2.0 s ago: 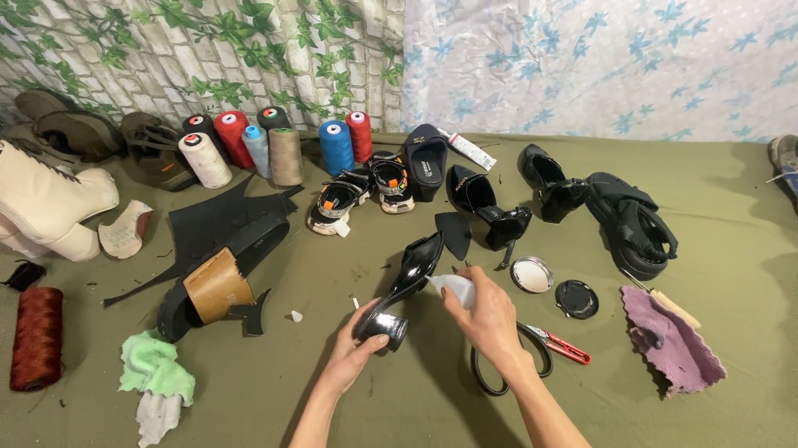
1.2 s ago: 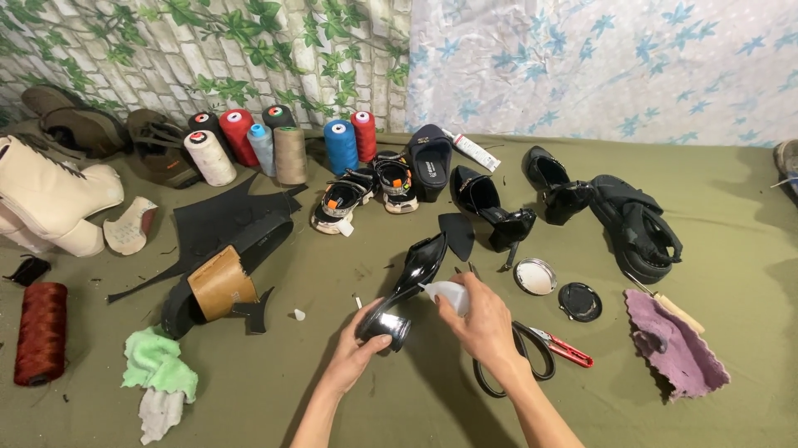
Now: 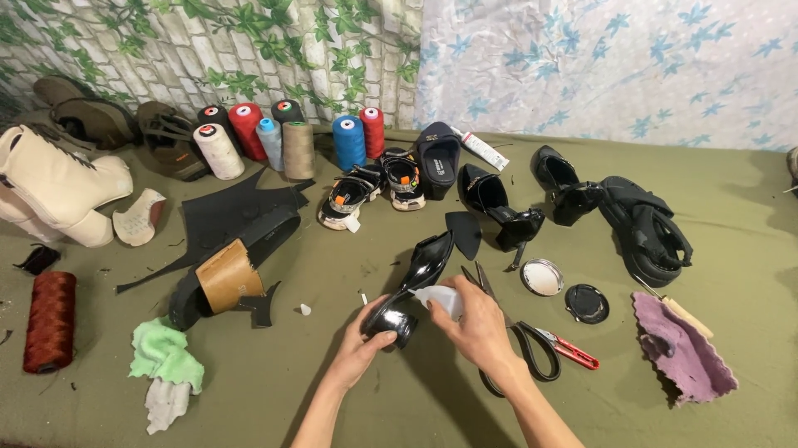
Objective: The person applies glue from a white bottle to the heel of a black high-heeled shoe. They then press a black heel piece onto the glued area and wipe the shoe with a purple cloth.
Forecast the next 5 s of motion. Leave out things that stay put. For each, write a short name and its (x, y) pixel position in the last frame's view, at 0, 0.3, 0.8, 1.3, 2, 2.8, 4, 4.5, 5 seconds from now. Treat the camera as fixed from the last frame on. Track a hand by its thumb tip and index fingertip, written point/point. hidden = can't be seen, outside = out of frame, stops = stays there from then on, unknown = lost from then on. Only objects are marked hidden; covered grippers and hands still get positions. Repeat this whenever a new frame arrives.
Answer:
white glue bottle: (440, 299) (439, 301) (438, 301) (434, 305) (427, 315) (422, 320) (437, 305) (446, 300) (459, 294)
right hand: (432, 304)/(443, 293) (429, 306)/(444, 301) (430, 306)/(441, 300) (428, 311)/(437, 302) (419, 323)/(426, 309) (416, 328)/(422, 315) (429, 310)/(438, 303) (440, 306)/(449, 297) (452, 299)/(460, 290)

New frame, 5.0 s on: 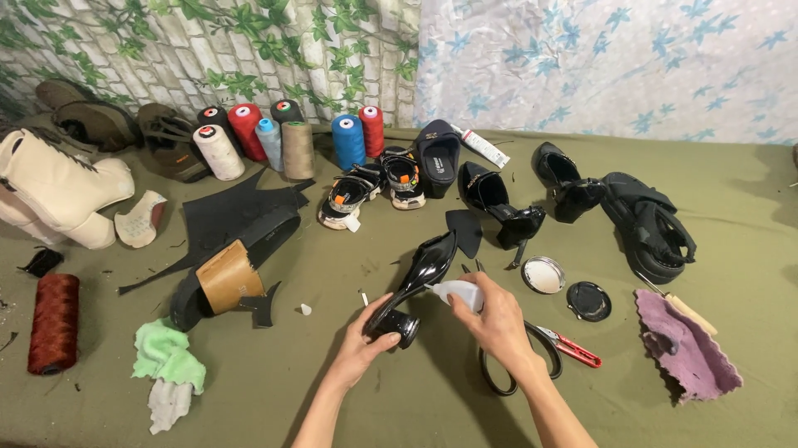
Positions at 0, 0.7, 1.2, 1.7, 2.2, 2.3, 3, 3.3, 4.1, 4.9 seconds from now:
white glue bottle: (459, 294) (472, 285) (481, 275) (487, 263) (487, 257) (487, 255) (486, 246) (483, 243) (500, 265) (566, 276)
right hand: (452, 298)/(460, 289) (467, 287)/(474, 283) (476, 276)/(483, 270) (481, 264)/(489, 257) (481, 257)/(489, 253) (482, 255)/(489, 252) (480, 245)/(489, 242) (478, 241)/(488, 237) (505, 265)/(499, 260) (554, 309)/(551, 296)

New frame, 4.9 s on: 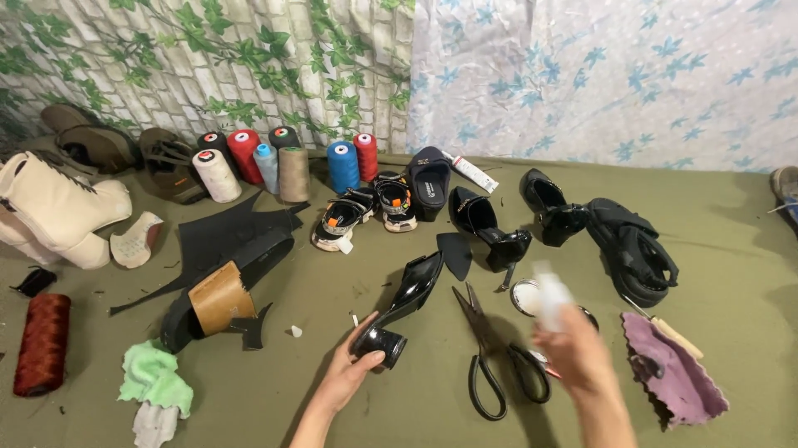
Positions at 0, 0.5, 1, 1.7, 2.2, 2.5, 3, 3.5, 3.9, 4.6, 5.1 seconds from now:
white glue bottle: (551, 299) (479, 278) (478, 270) (475, 274) (475, 284) (472, 292) (466, 302) (456, 316) (442, 324) (430, 332) (422, 335)
right hand: (540, 332)/(537, 318) (477, 281)/(482, 271) (473, 270)/(481, 261) (472, 276)/(478, 267) (470, 289)/(476, 277) (466, 295)/(472, 285) (460, 309)/(467, 296) (450, 323)/(458, 312) (436, 332)/(443, 321) (425, 340)/(431, 327) (416, 344)/(421, 328)

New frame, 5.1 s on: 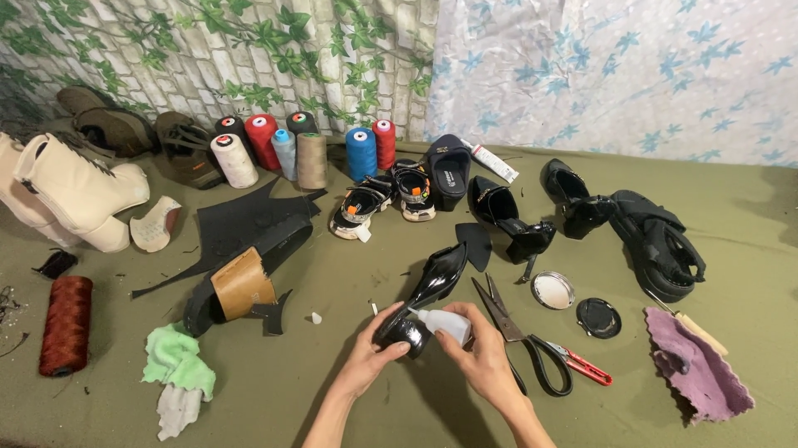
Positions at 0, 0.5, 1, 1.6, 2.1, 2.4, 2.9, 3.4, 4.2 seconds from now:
glossy black block-heel mule: (421, 296) (422, 297) (421, 295) (422, 295) (423, 298) (420, 293) (431, 304) (438, 306) (429, 289)
white glue bottle: (445, 325) (443, 326) (466, 315) (495, 306) (508, 308) (507, 314) (512, 317) (515, 316) (515, 309)
left hand: (409, 346)/(403, 304) (410, 346)/(405, 304) (409, 345)/(404, 304) (410, 346)/(405, 304) (410, 348)/(404, 305) (411, 349)/(399, 305) (429, 364)/(414, 312) (434, 372)/(408, 312) (431, 329)/(424, 316)
right hand: (439, 334)/(443, 318) (440, 335)/(442, 320) (461, 324)/(464, 310) (491, 313)/(494, 298) (510, 311)/(507, 300) (511, 316)/(504, 300) (518, 314)/(511, 303) (524, 315)/(518, 304) (522, 307)/(513, 297)

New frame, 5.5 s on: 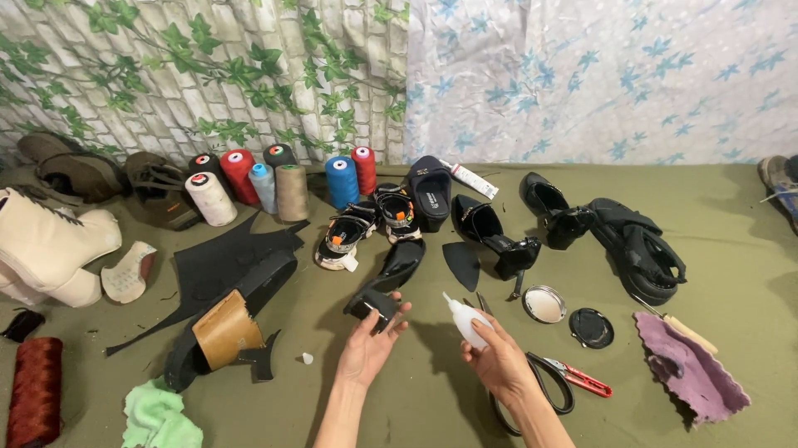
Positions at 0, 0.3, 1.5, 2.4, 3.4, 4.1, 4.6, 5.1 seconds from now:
glossy black block-heel mule: (387, 281) (390, 283) (425, 300) (426, 301) (403, 295) (410, 288) (409, 285) (404, 283)
white glue bottle: (469, 321) (491, 324) (599, 254) stops
large black-handled scissors: (517, 358) (517, 358) (517, 358) (513, 358) (497, 369) stops
left hand: (377, 311)/(388, 295) (382, 312)/(396, 296) (441, 358)/(419, 333) (437, 353)/(414, 331) (405, 338)/(406, 325) (415, 349)/(409, 321) (407, 346)/(407, 319) (374, 335)/(390, 318)
right hand: (472, 322)/(469, 310) (493, 333)/(495, 309) (590, 258)/(605, 250) (502, 389)/(527, 377) (508, 404)/(511, 390) (443, 289)/(442, 277) (436, 291)/(432, 273) (425, 303)/(422, 271)

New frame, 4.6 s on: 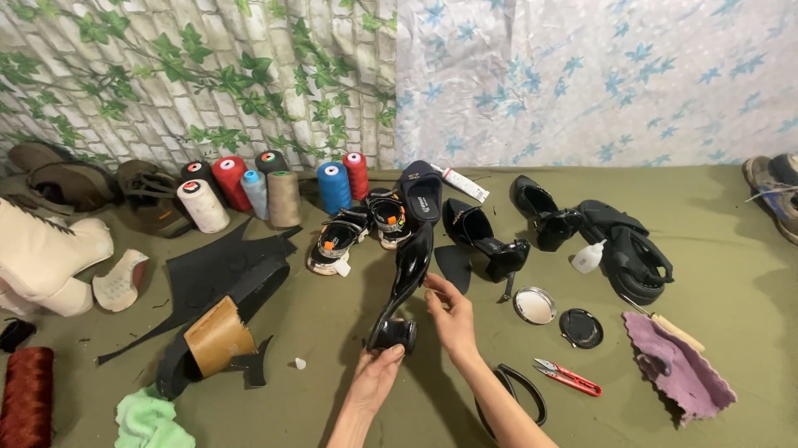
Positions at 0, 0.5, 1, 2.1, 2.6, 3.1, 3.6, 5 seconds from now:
glossy black block-heel mule: (403, 289) (398, 287) (397, 284) (395, 287) (397, 287) (399, 288) (400, 289) (417, 299)
left hand: (402, 349)/(401, 322) (369, 339)/(384, 322) (362, 335)/(388, 326) (372, 344)/(393, 319) (373, 344)/(386, 323) (384, 346)/(387, 321) (395, 351)/(396, 323) (402, 366)/(407, 327)
right hand: (430, 294)/(426, 276) (418, 306)/(415, 274) (417, 308)/(408, 275) (420, 311)/(410, 275) (424, 312)/(414, 279) (436, 314)/(426, 295) (434, 318)/(430, 293) (409, 355)/(410, 357)

